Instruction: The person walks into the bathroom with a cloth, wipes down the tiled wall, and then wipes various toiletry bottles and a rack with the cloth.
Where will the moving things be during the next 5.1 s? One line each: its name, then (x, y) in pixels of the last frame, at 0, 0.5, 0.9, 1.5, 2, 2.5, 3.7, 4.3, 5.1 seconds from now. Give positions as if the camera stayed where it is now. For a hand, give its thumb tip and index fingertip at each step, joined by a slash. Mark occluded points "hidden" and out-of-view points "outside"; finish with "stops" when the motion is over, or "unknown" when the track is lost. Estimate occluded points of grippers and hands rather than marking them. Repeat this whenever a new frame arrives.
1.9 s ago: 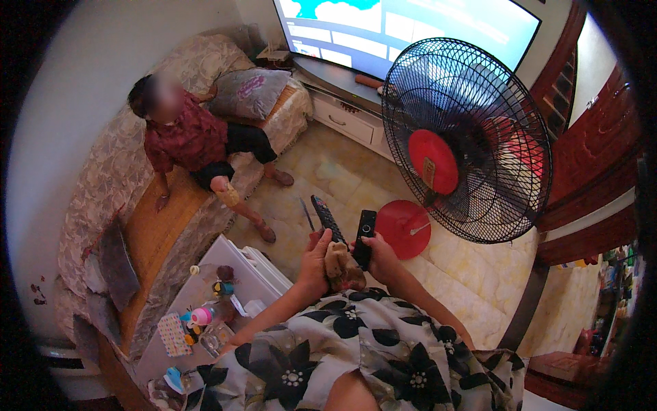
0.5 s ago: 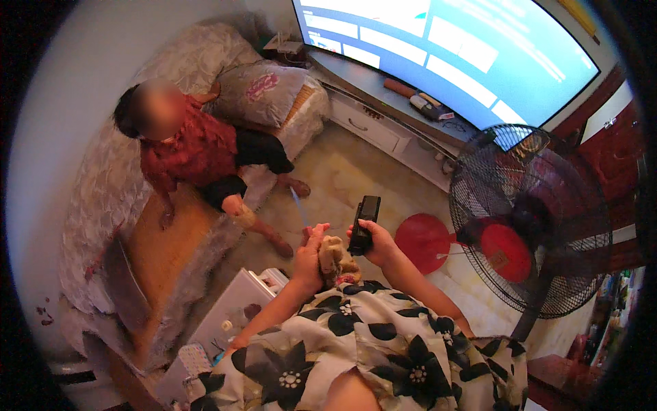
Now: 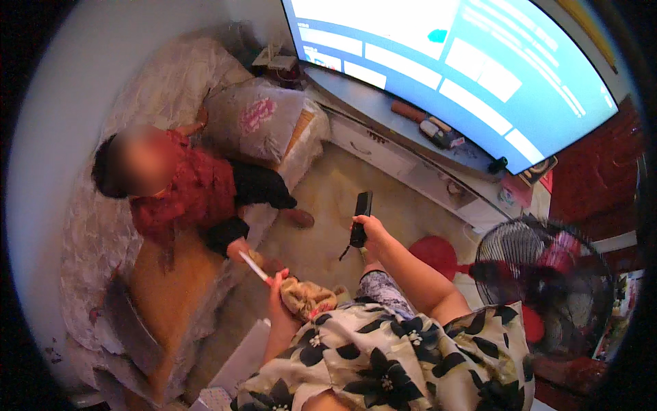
long black remote with many buttons: (364, 214) (367, 118) (363, 99) (369, 101) (369, 101) hidden hidden hidden hidden
slim black remote with round pad: (358, 224) (373, 116) (368, 95) (378, 93) (378, 93) hidden hidden hidden hidden
small knife with red handle: (262, 273) (312, 178) (309, 170) (304, 158) (369, 281) (465, 368) outside outside (410, 397)
beige patterned rag: (307, 298) (323, 225) (324, 204) (314, 210) (366, 282) (414, 346) (504, 410) (515, 404) outside
left hand: (275, 275)/(286, 274) (315, 206)/(319, 215) (313, 190)/(320, 200) (311, 190)/(315, 197) (346, 290)/(341, 280) (428, 350)/(427, 341) (508, 409)/outside (515, 406)/(507, 408) outside
right hand: (353, 218)/(354, 217) (370, 135)/(378, 124) (374, 113)/(373, 100) (367, 144)/(378, 139) (352, 288)/(353, 286) (416, 341)/(421, 330) outside (515, 409)/outside (406, 376)/(398, 373)

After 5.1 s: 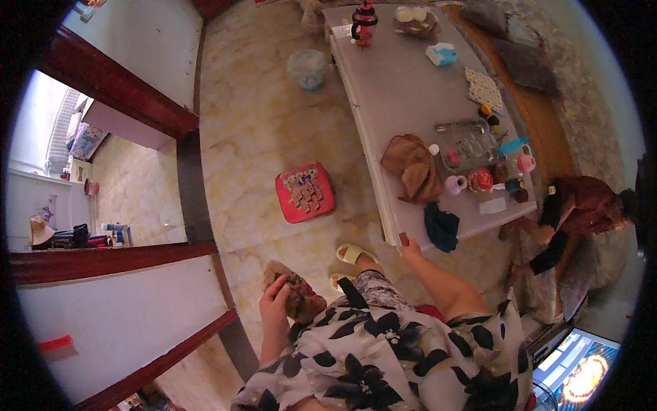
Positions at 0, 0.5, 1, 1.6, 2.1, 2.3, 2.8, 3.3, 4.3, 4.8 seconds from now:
small knife with red handle: (403, 239) (409, 212) (410, 215) (410, 215) (410, 215) (410, 215) hidden hidden hidden hidden
beige patterned rag: (294, 293) (285, 300) (293, 299) (273, 257) hidden hidden hidden hidden hidden outside
brown cleaning cloth: (413, 167) (413, 167) (410, 159) (311, 157) (291, 246) (266, 266) (242, 381) outside outside outside
left hand: (286, 286)/(284, 276) (276, 295)/(276, 286) (285, 297)/(285, 290) (294, 261)/(282, 246) (227, 293)/(256, 255) (222, 315)/(245, 267) (257, 401)/(245, 351) outside/(281, 400) outside outside
right hand: (397, 244)/(403, 238) (414, 216)/(426, 209) (417, 179)/(427, 167) (326, 189)/(307, 165) (342, 220)/(319, 233) (347, 211)/(312, 221) (283, 322)/(254, 299) (304, 409)/outside outside outside

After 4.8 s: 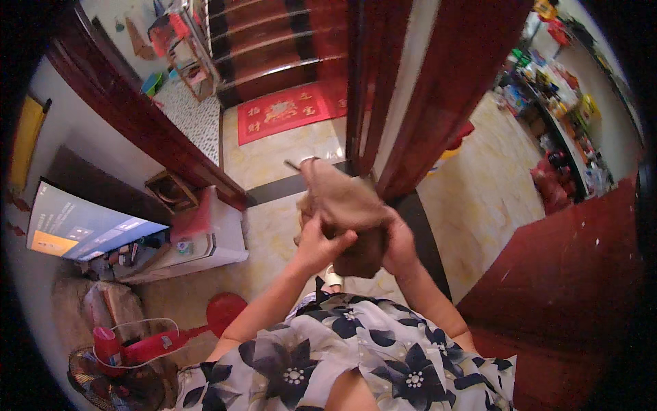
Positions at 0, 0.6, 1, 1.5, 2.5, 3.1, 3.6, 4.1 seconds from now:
beige patterned rag: (306, 214) hidden hidden hidden (183, 55) (141, 42) hidden hidden
brown cleaning cloth: (349, 216) (283, 113) (269, 82) (246, 50) outside (146, 26) (133, 77) (131, 65)
left hand: (350, 232)/(333, 208) (247, 120)/(279, 109) (258, 78)/(258, 80) (245, 50)/(244, 54) (179, 56)/(180, 56) (155, 37)/(147, 39) (130, 75)/(130, 79) (127, 62)/(129, 66)
right hand: (386, 211)/(365, 203) (309, 87)/(285, 92) (282, 71)/(277, 72) (268, 51)/(264, 46) outside (150, 26)/(147, 30) (135, 54)/(131, 60) (132, 64)/(131, 66)

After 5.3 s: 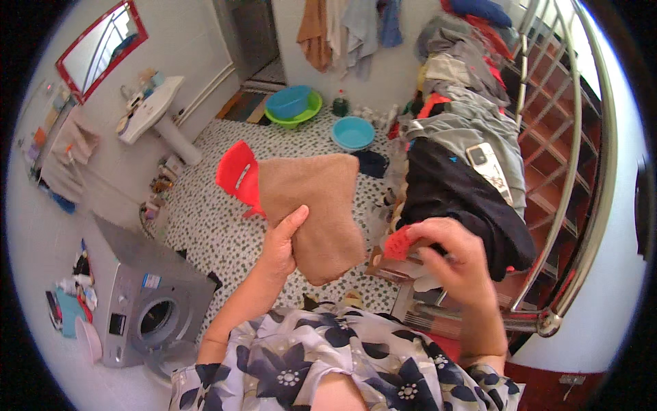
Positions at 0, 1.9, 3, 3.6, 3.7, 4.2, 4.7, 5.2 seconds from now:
beige patterned rag: hidden hidden (113, 257) (90, 254) (91, 249) (92, 213) (87, 221) hidden
brown cleaning cloth: (313, 214) (210, 259) (181, 223) (157, 170) (156, 167) (132, 161) (133, 136) (170, 90)
left hand: (304, 211)/(306, 193) (193, 269)/(207, 250) (114, 259)/(109, 253) (81, 257)/(78, 257) (80, 253)/(77, 253) (80, 216)/(81, 220) (106, 192)/(105, 194) (161, 92)/(168, 95)
right hand: (427, 249)/(421, 228) (226, 381)/(201, 388) (180, 205)/(183, 206) (159, 160)/(158, 167) (157, 158)/(156, 165) (129, 153)/(132, 155) (133, 130)/(135, 130) (175, 85)/(180, 83)

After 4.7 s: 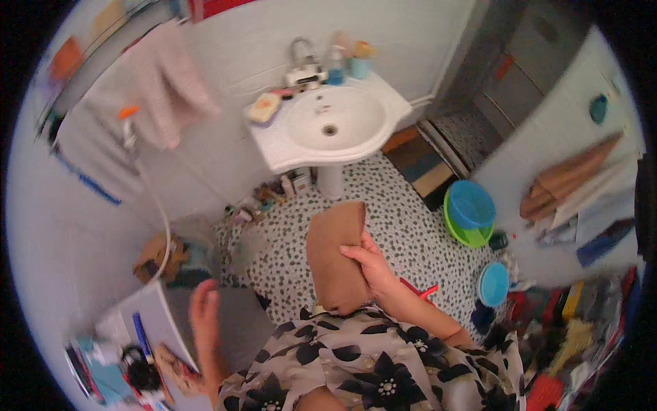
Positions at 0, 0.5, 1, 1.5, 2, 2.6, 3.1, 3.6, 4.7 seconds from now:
brown cleaning cloth: (338, 257) (434, 177) (473, 137) (491, 107) (503, 84) (515, 80) (516, 78) (554, 83) (575, 51)
left hand: (216, 301)/(207, 287) (424, 173)/(420, 175) (466, 134)/(468, 133) (483, 107)/(488, 101) (501, 83)/(501, 83) (510, 84)/(515, 80) (508, 71)/(510, 68) (514, 61)/(516, 58) (545, 59)/(546, 55)
right hand: (346, 249)/(339, 229) (452, 183)/(449, 171) (497, 151)/(505, 149) (570, 103)/(584, 99) unknown

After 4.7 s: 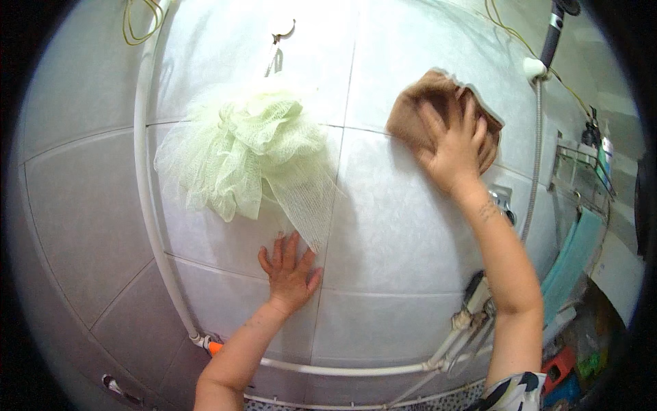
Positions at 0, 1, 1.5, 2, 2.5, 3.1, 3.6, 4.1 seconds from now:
brown cleaning cloth: (443, 121) (393, 212) (456, 117) (372, 336) (425, 90) (268, 230) (198, 136) (221, 88)
light green mesh bath pouf: (249, 154) (249, 154) (249, 154) (249, 154) (249, 154) (340, 95) (310, 123) (346, 118)
left hand: (315, 272)/(313, 252) (317, 272)/(299, 247) (311, 275)/(298, 252) (306, 276)/(300, 255) (296, 271)/(276, 250) (333, 150)/(324, 115) (238, 150)/(204, 129) (261, 82)/(211, 48)
right hand: (421, 151)/(421, 107) (398, 246)/(390, 216) (431, 149)/(443, 112) (375, 350)/(374, 345) (399, 93)/(408, 60) (269, 263)/(247, 244) (247, 146)/(238, 116) (397, 203)/(395, 177)

